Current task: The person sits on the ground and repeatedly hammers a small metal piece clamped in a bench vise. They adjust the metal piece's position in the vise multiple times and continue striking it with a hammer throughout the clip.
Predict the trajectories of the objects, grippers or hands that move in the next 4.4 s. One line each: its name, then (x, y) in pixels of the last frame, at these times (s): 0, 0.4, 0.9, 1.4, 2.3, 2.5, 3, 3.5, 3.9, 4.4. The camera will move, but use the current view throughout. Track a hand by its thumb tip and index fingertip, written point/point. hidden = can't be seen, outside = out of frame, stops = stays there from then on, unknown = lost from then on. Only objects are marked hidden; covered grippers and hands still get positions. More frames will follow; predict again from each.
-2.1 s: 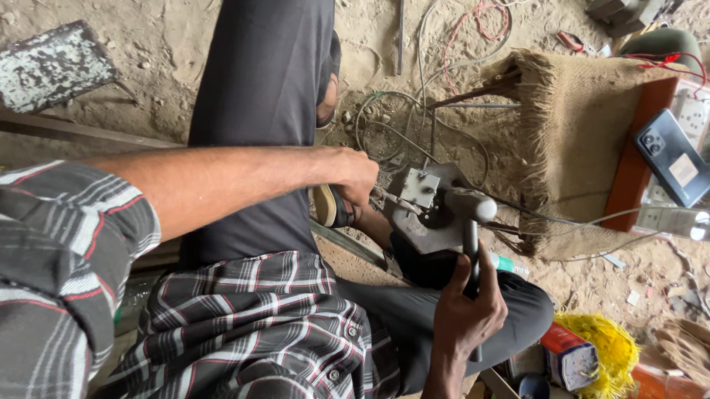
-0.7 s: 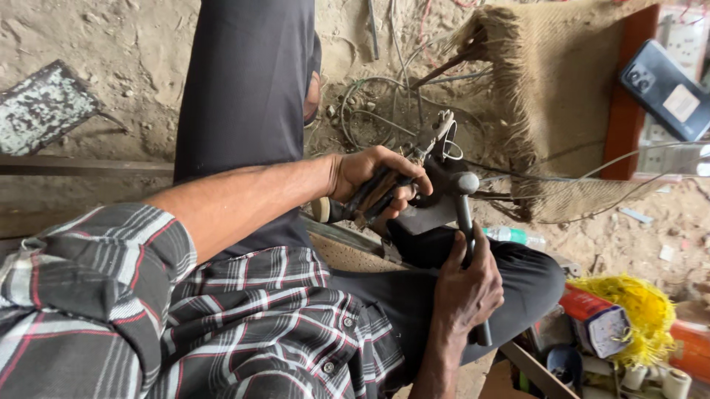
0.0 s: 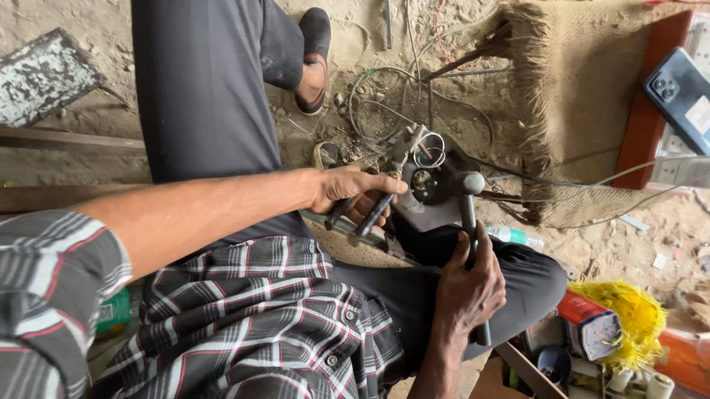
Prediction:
ball-peen hammer: (469, 224) (474, 222) (474, 222) (472, 225) (475, 227) (466, 225) (494, 244) (483, 233) (480, 238) (476, 246)
locking pliers: (390, 184) (394, 182) (379, 175) (373, 160) (377, 161) (381, 152) (383, 163) (383, 165) (385, 160) (400, 159)
square metal plate with ring clamp: (425, 147) (431, 152) (427, 148) (427, 144) (414, 183) (411, 178) (418, 188) (419, 186) (425, 181) (443, 167)
left hand: (400, 187)/(391, 202) (404, 198)/(379, 202) (391, 203)/(376, 185) (361, 184)/(362, 164) (378, 156)/(381, 150) (371, 147)/(379, 143) (363, 150)/(382, 137) (364, 156)/(382, 142) (363, 163)/(380, 141) (386, 177)/(375, 168)
right hand: (467, 234)/(484, 226) (469, 230)/(488, 221) (469, 229)/(485, 221) (467, 233)/(484, 225) (472, 235)/(488, 228) (464, 237)/(478, 226) (488, 258)/(506, 241) (476, 250)/(496, 235) (477, 252)/(496, 235) (472, 256)/(489, 243)

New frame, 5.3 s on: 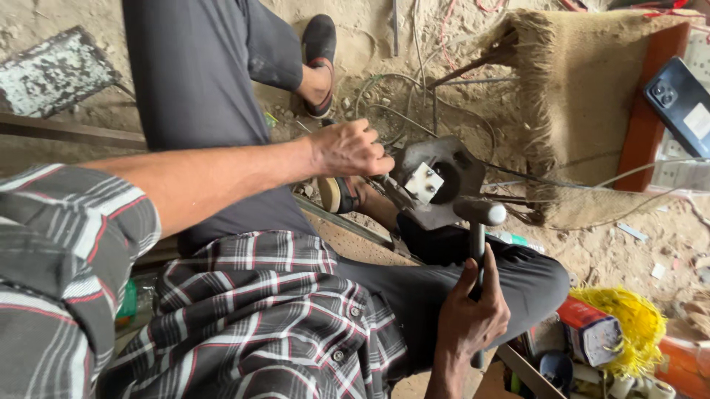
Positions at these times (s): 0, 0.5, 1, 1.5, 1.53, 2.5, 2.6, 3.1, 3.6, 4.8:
ball-peen hammer: (477, 248) (469, 245) (465, 246) (497, 199) (497, 197) (468, 183) (471, 193) (442, 193) (450, 196) (438, 212)
locking pliers: (383, 182) (373, 176) (375, 162) (380, 171) (379, 171) (375, 174) (381, 174) (378, 175) (383, 173) (335, 174)
square metal plate with ring clamp: (424, 183) (422, 179) (427, 154) (431, 167) (428, 167) (421, 170) (427, 171) (418, 171) (427, 166) (403, 166)
left hand: (388, 166)/(365, 159) (350, 146)/(356, 156) (342, 153)/(341, 149) (350, 162)/(347, 155) (350, 161)/(347, 156) (352, 156)/(350, 156) (348, 159)/(347, 157) (351, 152)/(350, 159) (363, 185)/(356, 170) (358, 200)/(349, 193)
right hand: (471, 260)/(489, 248) (465, 255)/(484, 242) (463, 254)/(481, 241) (491, 220)/(513, 203) (489, 218)/(510, 200) (469, 208)/(487, 182) (462, 208)/(485, 181) (442, 212)/(463, 182) (441, 215)/(461, 189) (436, 228)/(453, 203)

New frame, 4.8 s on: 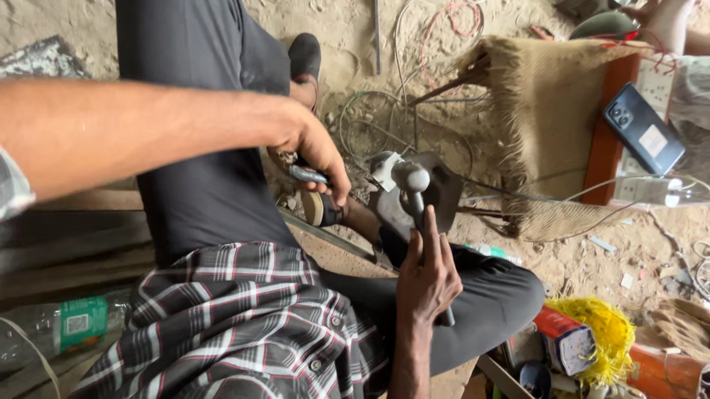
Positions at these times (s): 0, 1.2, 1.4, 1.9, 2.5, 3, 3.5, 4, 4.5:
ball-peen hammer: (419, 215) (431, 225) (436, 225) (440, 214) (439, 212) (449, 203) (434, 207) (455, 214) (463, 244)
locking pliers: (319, 177) (364, 152) (370, 159) (383, 158) (398, 156) (389, 154) (399, 158) (376, 171) (349, 187)
square metal plate with ring clamp: (386, 171) (399, 172) (402, 184) (414, 174) (415, 173) (411, 171) (411, 174) (415, 172) (396, 183)
left hand: (342, 203)/(333, 197) (361, 173)/(359, 159) (374, 159)/(373, 143) (372, 150)/(374, 147) (372, 133)/(374, 140) (365, 135)/(366, 146) (364, 147)/(369, 146) (351, 163)/(366, 152) (338, 216)/(337, 211)
right hand: (418, 231)/(434, 206) (428, 241)/(448, 220) (433, 243)/(453, 221) (435, 232)/(454, 210) (434, 229)/(456, 208) (447, 225)/(467, 201) (432, 236)/(452, 214) (448, 235)/(467, 215) (455, 263)/(477, 246)

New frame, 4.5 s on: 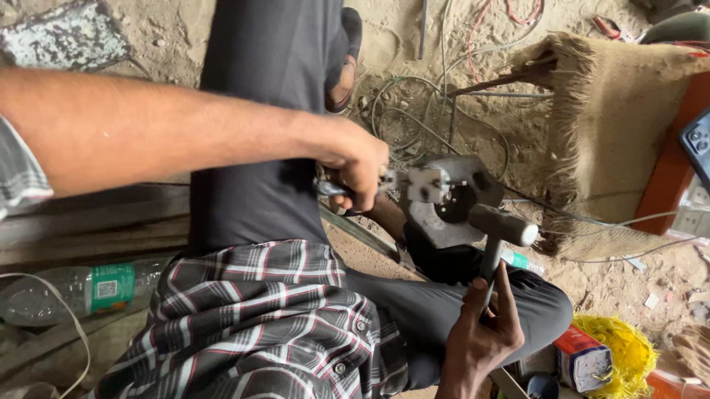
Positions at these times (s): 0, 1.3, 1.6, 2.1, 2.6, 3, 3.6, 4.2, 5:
ball-peen hammer: (490, 257) (460, 219) (455, 215) (453, 214) (459, 221) (459, 224) (444, 228) (506, 219) (459, 210)
locking pliers: (375, 182) (373, 186) (368, 187) (373, 172) (379, 175) (378, 172) (379, 172) (389, 176) (392, 174)
left hand: (360, 213)/(359, 206) (365, 207)/(371, 185) (356, 203)/(366, 179) (356, 183)/(352, 161) (352, 174)/(355, 164) (349, 175)/(354, 167) (352, 175)/(362, 172) (358, 185)/(367, 173) (362, 180)/(372, 171)
right hand: (480, 276)/(504, 260) (451, 238)/(473, 215) (447, 236)/(469, 215) (445, 236)/(466, 214) (454, 232)/(475, 220) (455, 238)/(475, 228) (437, 247)/(460, 222) (494, 240)/(521, 223) (452, 236)/(473, 211)

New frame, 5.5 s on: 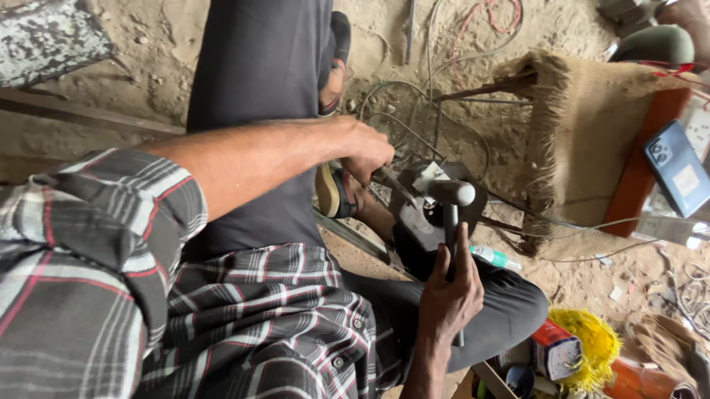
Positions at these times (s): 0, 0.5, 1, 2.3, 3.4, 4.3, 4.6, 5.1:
ball-peen hammer: (451, 226) (447, 236) (446, 230) (439, 234) (443, 231) (448, 242) (469, 247) (462, 236)
square metal plate with ring clamp: (429, 181) (418, 191) (416, 188) (416, 187) (416, 187) (419, 192) (425, 191) (417, 189)
left hand: (360, 180)/(366, 174) (351, 176)/(361, 172) (352, 175)/(362, 173) (350, 173)/(361, 170) (349, 176)/(357, 172) (354, 175)/(361, 172) (356, 175)/(366, 169) (347, 173)/(362, 171)
right hand: (442, 245)/(464, 223) (440, 249)/(451, 262) (438, 239)/(450, 260) (430, 241)/(448, 265) (437, 238)/(451, 263) (442, 247)/(460, 256) (463, 248)/(472, 262) (459, 244)/(466, 269)

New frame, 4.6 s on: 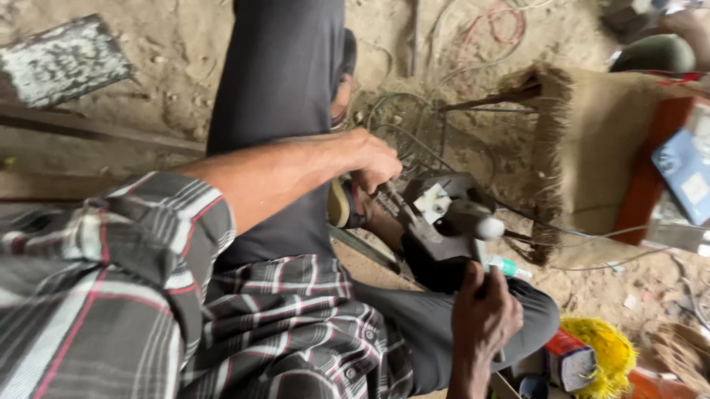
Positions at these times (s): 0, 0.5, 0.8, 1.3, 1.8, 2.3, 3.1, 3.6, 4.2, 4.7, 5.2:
ball-peen hammer: (478, 257) (471, 246) (471, 228) (471, 259) (437, 267) (467, 267) (442, 255) (438, 231) (432, 239) (429, 276) (428, 274)
locking pliers: (390, 195) (383, 194) (382, 196) (386, 197) (417, 160) (420, 149) (426, 143) (420, 137) (416, 152) (397, 192) (386, 197)
square metal plate with ring clamp: (433, 203) (424, 201) (425, 202) (429, 205) (464, 156) (468, 135) (474, 129) (468, 122) (463, 138) (438, 196) (429, 197)
left hand: (364, 188)/(374, 182) (355, 187)/(370, 184) (358, 193)/(368, 189) (365, 190)/(372, 185) (389, 156)/(379, 143) (373, 124)/(364, 129) (397, 130)/(382, 135) (377, 125)/(369, 122) (397, 145)/(381, 144) (367, 188)/(374, 179) (359, 199)/(366, 187)
right hand: (472, 259)/(482, 273) (469, 255)/(475, 279) (463, 237)/(466, 259) (468, 272)/(472, 296) (433, 276)/(439, 298) (462, 280)/(456, 301) (440, 274)/(444, 290) (434, 249)/(434, 269) (430, 256)/(436, 271) (427, 287)/(433, 314) (429, 287)/(436, 307)

